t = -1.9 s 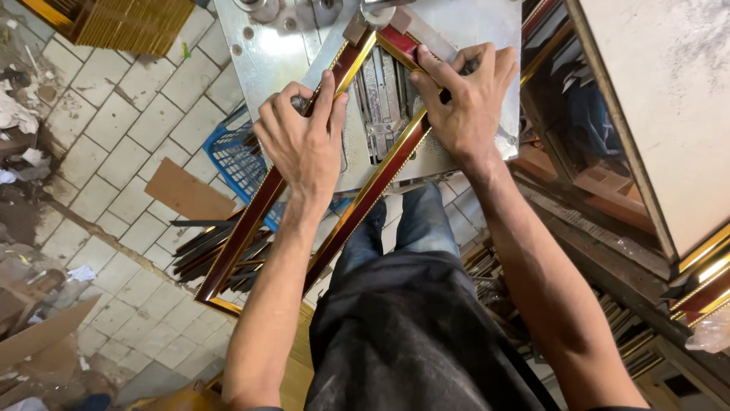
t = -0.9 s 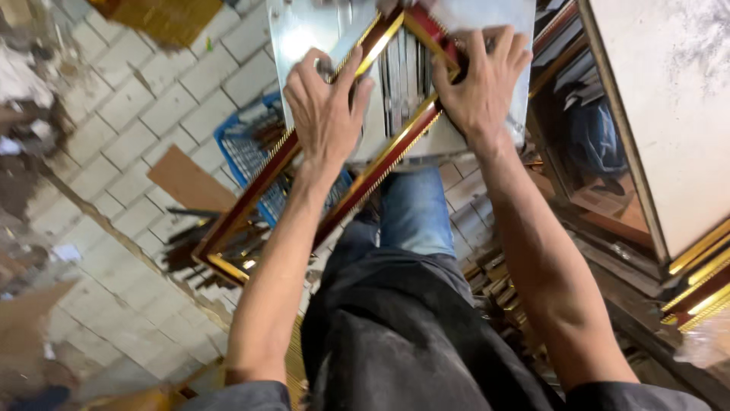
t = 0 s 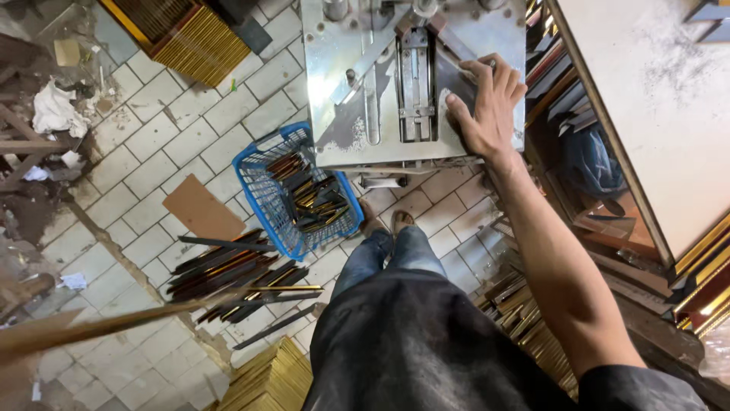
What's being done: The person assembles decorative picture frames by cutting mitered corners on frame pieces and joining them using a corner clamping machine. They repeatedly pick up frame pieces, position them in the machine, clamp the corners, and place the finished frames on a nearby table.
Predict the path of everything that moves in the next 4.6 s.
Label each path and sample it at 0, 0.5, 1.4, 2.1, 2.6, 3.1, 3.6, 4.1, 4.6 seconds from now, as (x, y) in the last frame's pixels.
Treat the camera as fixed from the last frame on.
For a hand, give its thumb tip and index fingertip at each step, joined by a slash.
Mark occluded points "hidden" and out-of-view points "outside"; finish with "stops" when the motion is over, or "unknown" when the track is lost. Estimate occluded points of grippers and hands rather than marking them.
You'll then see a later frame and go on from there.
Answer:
red and gold picture frame: (103, 325) (350, 173) (355, 158) (346, 190) outside outside outside hidden hidden
short red and gold moulding piece: hidden hidden hidden hidden outside outside (674, 81) (522, 233) (380, 97)
long red and gold moulding strip: hidden hidden hidden hidden hidden hidden outside (659, 214) (536, 195)
left hand: (81, 221)/(97, 221) (409, 87)/(401, 76) (380, 103)/(370, 88) (307, 185)/(281, 187) (605, 86)/(600, 68) (639, 68)/(645, 41) (574, 125)/(555, 104) (504, 234)/(486, 227) (370, 119)/(359, 100)
right hand: (446, 99)/(466, 66) (447, 122)/(462, 97) (432, 89)/(453, 84) (420, 133)/(426, 90) (700, 184)/(720, 169) outside outside (728, 171)/outside (491, 177)/(482, 153)

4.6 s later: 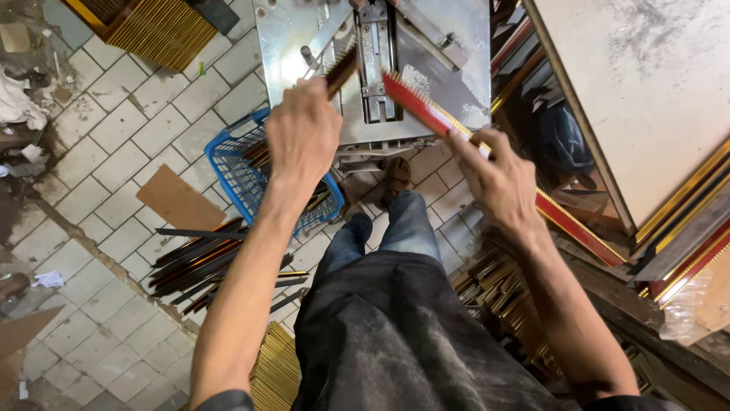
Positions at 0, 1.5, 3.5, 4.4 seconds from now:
short red and gold moulding piece: (335, 75) (349, 33) hidden hidden
long red and gold moulding strip: (502, 171) (486, 87) (712, 90) (712, 90)
short red and gold moulding piece: hidden hidden (332, 83) (350, 51)
long red and gold moulding strip: hidden hidden (539, 161) (483, 117)
left hand: (333, 99)/(320, 79) (346, 93)/(332, 70) (326, 113)/(318, 95) (346, 79)/(339, 55)
right hand: (459, 156)/(448, 130) (419, 80)/(423, 58) (527, 160)/(511, 130) (418, 79)/(421, 51)

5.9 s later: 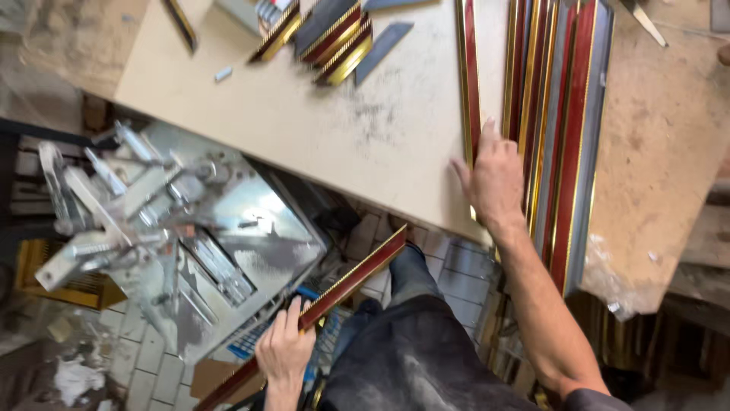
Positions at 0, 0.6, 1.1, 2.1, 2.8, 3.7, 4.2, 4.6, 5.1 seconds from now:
red and gold picture frame: hidden hidden hidden (227, 332) (225, 331) outside (205, 388) (234, 335) (221, 332)
long red and gold moulding strip: (469, 103) (397, 157) (241, 370) hidden hidden hidden hidden hidden hidden
short red and gold moulding piece: hidden (217, 377) outside hidden hidden hidden hidden hidden hidden
long red and gold moulding strip: (310, 316) (400, 288) (295, 405) hidden hidden hidden hidden hidden hidden
left hand: (307, 308)/(297, 297) (334, 292)/(313, 274) (275, 410)/(270, 406) (231, 272)/(210, 262) (225, 266)/(208, 258) outside (212, 242)/(224, 246) (220, 291)/(198, 286) (222, 274)/(203, 266)
right hand: (455, 161)/(487, 121) (374, 238)/(371, 238) (268, 253)/(255, 225) (252, 233)/(255, 220) (255, 224)/(267, 208) (250, 230)/(252, 192) (253, 259)/(240, 217) (261, 236)/(260, 224) (253, 236)/(257, 223)

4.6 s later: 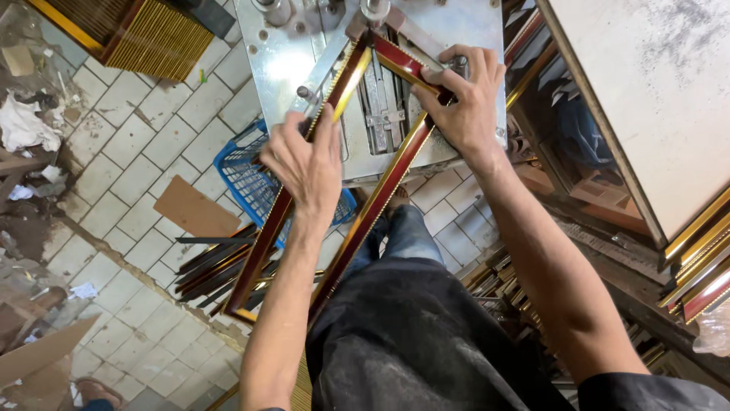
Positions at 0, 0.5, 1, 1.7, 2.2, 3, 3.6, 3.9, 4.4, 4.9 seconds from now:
red and gold picture frame: (336, 183) (325, 172) (322, 172) (329, 198) outside outside hidden hidden hidden hidden
short red and gold moulding piece: hidden hidden hidden hidden outside outside (336, 108) (337, 66) (345, 63) (345, 59)
long red and gold moulding strip: hidden hidden hidden hidden hidden outside (583, 146) (480, 150) (492, 131) (495, 131)
left hand: (337, 126)/(325, 105) (348, 108)/(336, 85) (350, 100)/(336, 89) (290, 195)/(262, 192) (630, 71)/(628, 53) (624, 3)/outside (329, 141)/(322, 124) (336, 108)/(325, 95) (345, 110)/(334, 83) (344, 106)/(332, 80)
right hand: (415, 91)/(428, 77) (410, 86)/(425, 72) (407, 79)/(427, 68) (400, 159)/(395, 146) outside outside (592, 166)/(589, 122) (441, 138)/(436, 104) (425, 92)/(425, 69) (419, 87)/(419, 60)

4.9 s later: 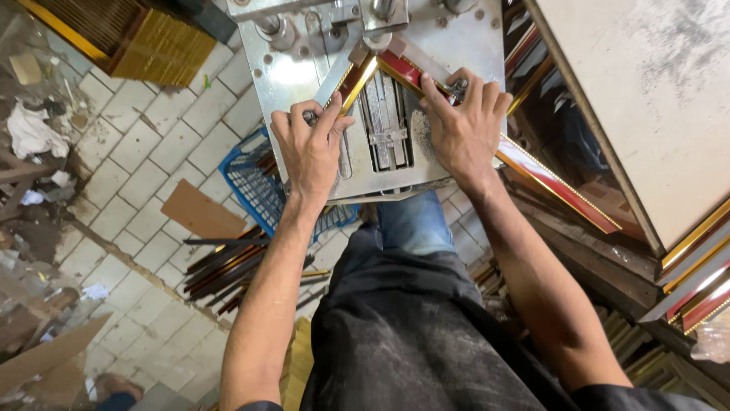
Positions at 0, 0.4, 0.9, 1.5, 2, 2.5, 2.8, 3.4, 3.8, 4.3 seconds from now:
short red and gold moulding piece: (352, 82) (358, 85) (405, 121) hidden hidden hidden hidden hidden hidden hidden
long red and gold moulding strip: (502, 148) (508, 145) (525, 183) outside outside outside outside outside outside hidden
short red and gold moulding piece: hidden hidden hidden outside outside (331, 109) (351, 74) (357, 82) (358, 79) (352, 55)
long red and gold moulding strip: hidden hidden hidden outside outside (527, 179) (502, 156) (503, 144) (505, 141) (507, 133)
left hand: (351, 123)/(339, 100) (347, 113)/(337, 95) (332, 185)/(322, 168) outside outside (330, 130)/(322, 113) (347, 117)/(343, 91) (356, 122)/(343, 94) (357, 117)/(344, 97) (348, 89)/(335, 70)
right hand: (426, 105)/(426, 79) (424, 98)/(426, 69) (568, 241)/(575, 217) outside outside (456, 152)/(461, 128) (446, 125)/(449, 107) (428, 101)/(428, 74) (431, 96)/(435, 80) (433, 106)/(446, 65)

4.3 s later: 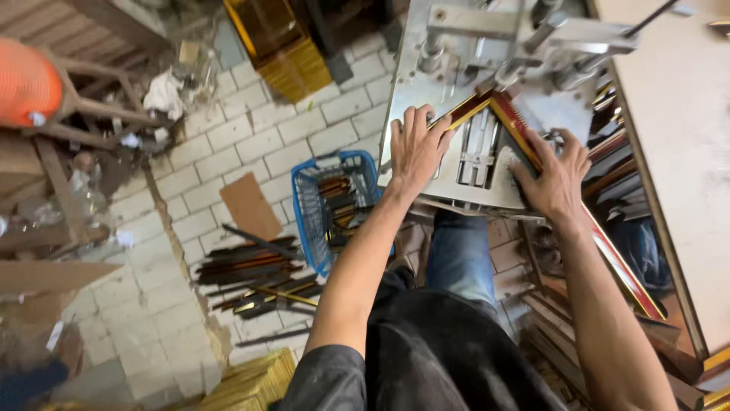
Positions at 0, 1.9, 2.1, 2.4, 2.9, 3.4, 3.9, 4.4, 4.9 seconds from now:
red and gold picture frame: hidden hidden hidden hidden (391, 198) (400, 194) (394, 200) (383, 198) (364, 212)
short red and gold moulding piece: hidden hidden (528, 205) (508, 141) hidden hidden hidden hidden hidden
long red and gold moulding strip: hidden hidden (448, 234) (418, 260) hidden hidden hidden hidden hidden
short red and gold moulding piece: (465, 110) (274, 285) (241, 293) (221, 342) hidden hidden hidden hidden hidden
long red and gold moulding strip: (576, 208) (366, 255) (374, 299) (322, 273) hidden hidden hidden hidden hidden
left hand: (451, 133)/(448, 116) (389, 253)/(386, 250) (363, 284)/(355, 283) (322, 277)/(320, 259) (384, 186)/(391, 161) (438, 153)/(434, 134) (436, 156)/(432, 140) (298, 245)/(268, 241) (241, 295)/(251, 284)

